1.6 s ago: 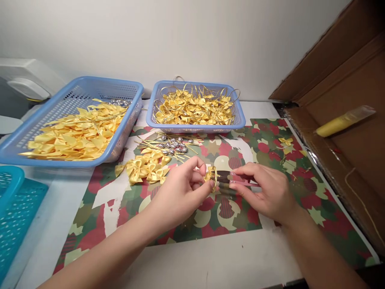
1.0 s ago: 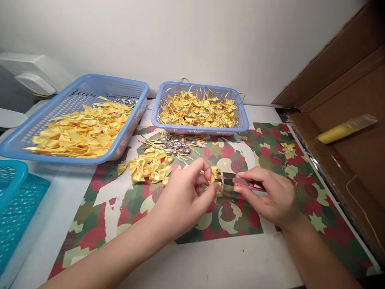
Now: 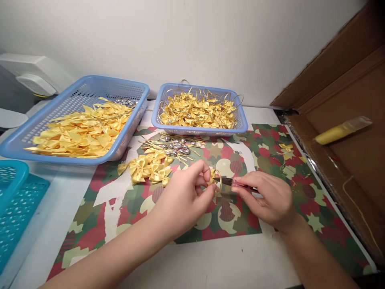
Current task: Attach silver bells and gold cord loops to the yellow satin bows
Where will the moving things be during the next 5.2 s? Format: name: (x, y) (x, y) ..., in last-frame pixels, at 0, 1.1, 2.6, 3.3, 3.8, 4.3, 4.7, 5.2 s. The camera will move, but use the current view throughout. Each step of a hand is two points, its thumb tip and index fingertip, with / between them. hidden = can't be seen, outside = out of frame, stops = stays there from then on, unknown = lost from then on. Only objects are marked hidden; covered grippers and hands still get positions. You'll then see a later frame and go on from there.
pink thread snips: (238, 185) (307, 193) (275, 161) (285, 159) (263, 175) (249, 171) (265, 204) (265, 204)
yellow satin bow with gold cord loop: (214, 177) (225, 180) (220, 179) (220, 177) (203, 93) hidden hidden hidden
needle with thin thread: hidden hidden hidden hidden hidden (194, 220) (194, 220) (192, 232)
left hand: (212, 186)/(207, 187) (217, 189)/(231, 194) (215, 188)/(223, 185) (221, 185)/(223, 166) (199, 87)/(203, 85) (182, 175)/(186, 175) (172, 215)/(176, 209) (183, 229)/(189, 214)
right hand: (235, 185)/(235, 186) (249, 187)/(245, 181) (255, 164)/(250, 162) (254, 163)/(248, 162) (232, 167)/(232, 170) (232, 164)/(233, 165) (205, 197)/(202, 196) (199, 208)/(201, 210)

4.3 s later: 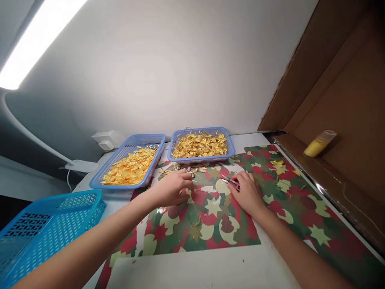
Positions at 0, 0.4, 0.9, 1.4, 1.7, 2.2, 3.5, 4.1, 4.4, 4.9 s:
pink thread snips: (230, 182) (232, 191) stops
needle with thin thread: (195, 213) (195, 213) (194, 228) (223, 210) (220, 205) (207, 197) (207, 204) (209, 212) (206, 213) (206, 209)
left hand: (189, 193)/(192, 192) (184, 227)/(186, 222) (192, 240)/(197, 227) (191, 235)/(194, 224) (194, 224)/(195, 218) (207, 185)/(209, 193) (210, 197)/(213, 196) (215, 209)/(211, 214) (211, 204)/(209, 209) (207, 202)/(205, 210)
right hand: (231, 182)/(232, 183) (208, 210)/(206, 209) (204, 220)/(206, 223) (235, 198)/(236, 204) (229, 194)/(231, 200) (215, 194)/(218, 199) (215, 200)/(213, 205) (213, 201)/(212, 206) (209, 205)/(213, 206) (211, 203)/(215, 208)

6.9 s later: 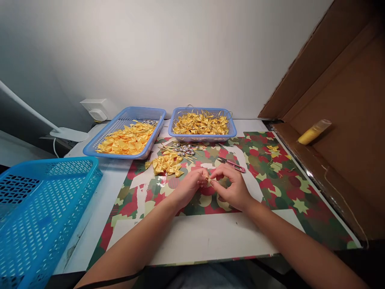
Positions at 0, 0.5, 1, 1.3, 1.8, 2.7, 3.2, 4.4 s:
left hand: (206, 179)/(203, 182) (204, 179)/(201, 182) (200, 168)/(194, 179) (205, 171)/(201, 182) (203, 169)/(198, 180) (202, 168)/(198, 179) (202, 168)/(198, 179) (205, 170)/(200, 181)

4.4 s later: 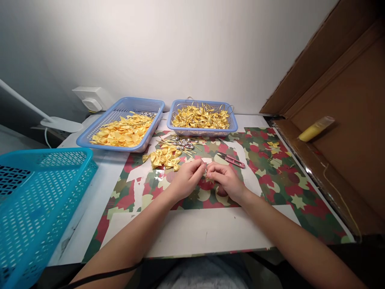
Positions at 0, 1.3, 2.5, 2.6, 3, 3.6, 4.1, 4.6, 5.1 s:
pink thread snips: (232, 160) (232, 160) (232, 160) (232, 160) (232, 160) (231, 156) (222, 158) (219, 162) (217, 162)
needle with thin thread: (206, 173) (204, 169) (208, 173) (208, 172) (214, 167) (213, 164) (207, 162) stops
left hand: (205, 164)/(199, 175) (194, 158)/(189, 168) (190, 185)/(180, 190) (192, 183)/(189, 186) (215, 167)/(205, 180) (209, 162)/(202, 178) (203, 160)/(201, 177) (202, 161)/(202, 178) (207, 162)/(206, 181)
right hand: (208, 174)/(211, 181) (211, 177)/(215, 183) (218, 172)/(216, 177) (218, 170)/(217, 176) (219, 170)/(218, 175) (226, 161)/(229, 155) (222, 161)/(220, 164) (218, 164)/(218, 169) (217, 163)/(217, 169)

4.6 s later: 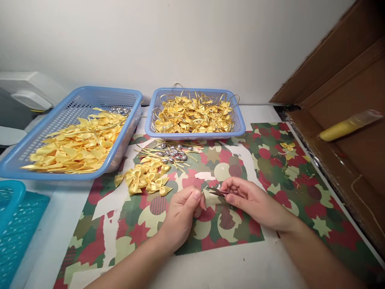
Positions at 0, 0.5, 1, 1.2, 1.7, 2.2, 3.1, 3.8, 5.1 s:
pink thread snips: (223, 193) (220, 196) (225, 186) (232, 171) (236, 174) stops
needle with thin thread: (205, 189) (206, 192) (207, 192) (208, 197) (247, 272) (217, 212) (250, 275) (229, 210) (226, 208)
yellow satin bow: hidden hidden hidden hidden (156, 193) (156, 193) (156, 193) (156, 193) (179, 194)
left hand: (198, 190)/(200, 212) (206, 193)/(204, 216) (207, 194)/(204, 216) (208, 199)/(204, 222) (247, 273)/(227, 281) (250, 268)/(231, 267) (250, 271)/(229, 277) (253, 283)/(240, 258) (174, 189)/(172, 194)
right hand: (222, 194)/(222, 195) (221, 195)/(219, 196) (226, 184)/(224, 187) (231, 173)/(233, 172) (209, 218)/(211, 226) (217, 201)/(218, 209) (206, 212)/(194, 228) (228, 191)/(219, 188) (222, 190)/(215, 189)

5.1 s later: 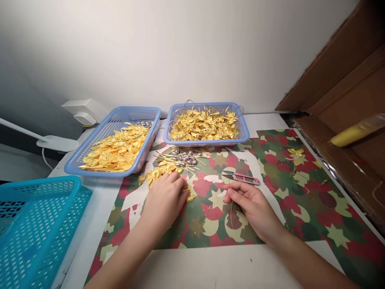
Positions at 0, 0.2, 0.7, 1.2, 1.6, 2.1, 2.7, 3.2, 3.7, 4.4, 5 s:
yellow satin bow: (190, 193) (205, 190) (221, 180) (219, 180) (218, 184) (219, 188) (219, 189) stops
left hand: (186, 189)/(184, 193) (200, 186)/(199, 191) (220, 181)/(211, 179) (219, 186)/(217, 178) (217, 188)/(219, 178) (218, 194)/(220, 179) (219, 197)/(220, 181) stops
right hand: (227, 188)/(221, 189) (226, 189)/(220, 191) (226, 186)/(221, 185) (229, 189)/(223, 186) (231, 193)/(223, 191) (229, 195)/(223, 198) (231, 196)/(223, 200) stops

